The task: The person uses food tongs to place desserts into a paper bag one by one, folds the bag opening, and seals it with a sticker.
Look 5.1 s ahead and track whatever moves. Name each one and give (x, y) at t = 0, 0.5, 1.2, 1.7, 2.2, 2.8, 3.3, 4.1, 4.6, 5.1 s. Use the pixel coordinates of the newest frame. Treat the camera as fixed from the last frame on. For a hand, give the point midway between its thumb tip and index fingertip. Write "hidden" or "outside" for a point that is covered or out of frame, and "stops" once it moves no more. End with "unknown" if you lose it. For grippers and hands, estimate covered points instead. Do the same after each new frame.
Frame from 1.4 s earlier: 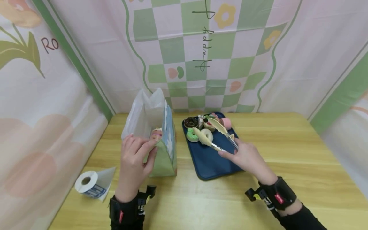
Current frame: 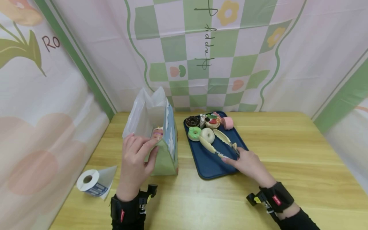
cream-tipped metal food tongs: (225, 149) (223, 148) (224, 146) (224, 141) (222, 131) (218, 121) (212, 116) (190, 112) (180, 115) (179, 119)
white donut: (208, 135) (207, 135) (207, 132) (207, 127) (204, 117) (200, 105) (189, 96) (160, 93) (148, 99) (152, 122)
right hand: (237, 154) (236, 154) (236, 152) (236, 150) (235, 142) (234, 133) (228, 127) (207, 126) (195, 126) (193, 128)

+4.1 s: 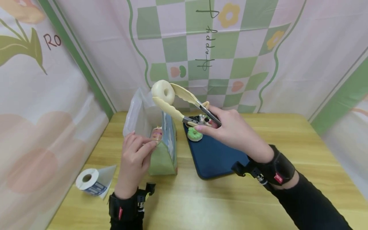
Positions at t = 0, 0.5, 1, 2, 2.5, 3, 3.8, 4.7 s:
cream-tipped metal food tongs: (191, 111) (181, 115) (180, 118) (204, 123) (208, 136) (209, 140) (209, 144) (210, 144)
white donut: (163, 93) (150, 98) (154, 121) hidden hidden hidden hidden hidden
right hand: (208, 125) (196, 126) (194, 127) (215, 133) (217, 145) (218, 149) stops

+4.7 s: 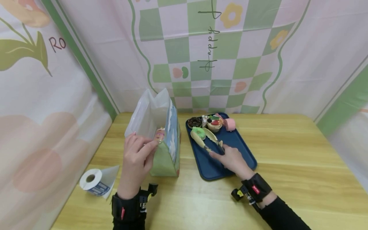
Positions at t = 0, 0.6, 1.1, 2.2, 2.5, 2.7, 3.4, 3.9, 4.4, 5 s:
cream-tipped metal food tongs: (212, 145) (213, 142) (213, 138) (212, 123) (210, 119) (209, 117) (192, 112) (183, 116) (196, 114) (212, 119)
green frosted donut: (198, 134) (199, 130) (197, 124) (191, 108) (186, 103) (184, 99) (165, 95) (153, 99) hidden hidden
right hand: (221, 152) (223, 150) (222, 143) (224, 131) (224, 133) (222, 130) (207, 125) (198, 125) (211, 129) (225, 132)

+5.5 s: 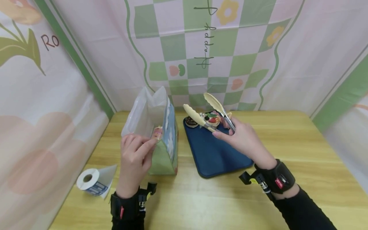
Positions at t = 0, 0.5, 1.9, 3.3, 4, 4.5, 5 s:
cream-tipped metal food tongs: (216, 120) (221, 123) (222, 130) (221, 129) (222, 129) (221, 126) (217, 120)
fruit-topped layered cake: (213, 119) (213, 119) (213, 119) (213, 119) (212, 118) (211, 114) (204, 107)
right hand: (226, 130) (231, 131) (233, 132) (230, 137) (231, 136) (229, 129) (225, 128)

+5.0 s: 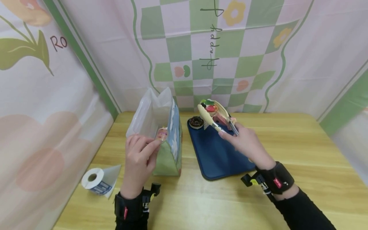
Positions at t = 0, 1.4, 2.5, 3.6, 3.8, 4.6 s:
cream-tipped metal food tongs: (222, 122) (215, 109) (191, 110) (191, 114) (204, 114) (231, 124)
fruit-topped layered cake: (210, 109) (197, 92) (170, 92) (155, 133) stops
right hand: (230, 130) (228, 122) (208, 128) (207, 130) (215, 127) (242, 136)

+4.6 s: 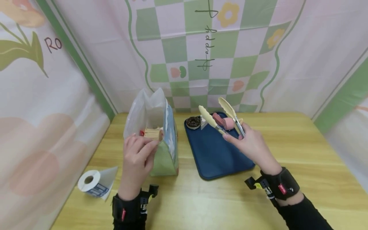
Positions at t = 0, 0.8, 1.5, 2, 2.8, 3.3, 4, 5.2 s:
cream-tipped metal food tongs: (227, 124) (235, 130) (237, 133) (238, 135) (238, 135) (237, 133) (231, 130) (225, 116)
pink roll cake: (228, 123) (228, 123) (228, 123) (228, 123) (228, 122) (225, 121) (219, 117) (207, 100)
right hand: (238, 135) (244, 137) (246, 141) (245, 143) (246, 143) (244, 142) (239, 138) (236, 127)

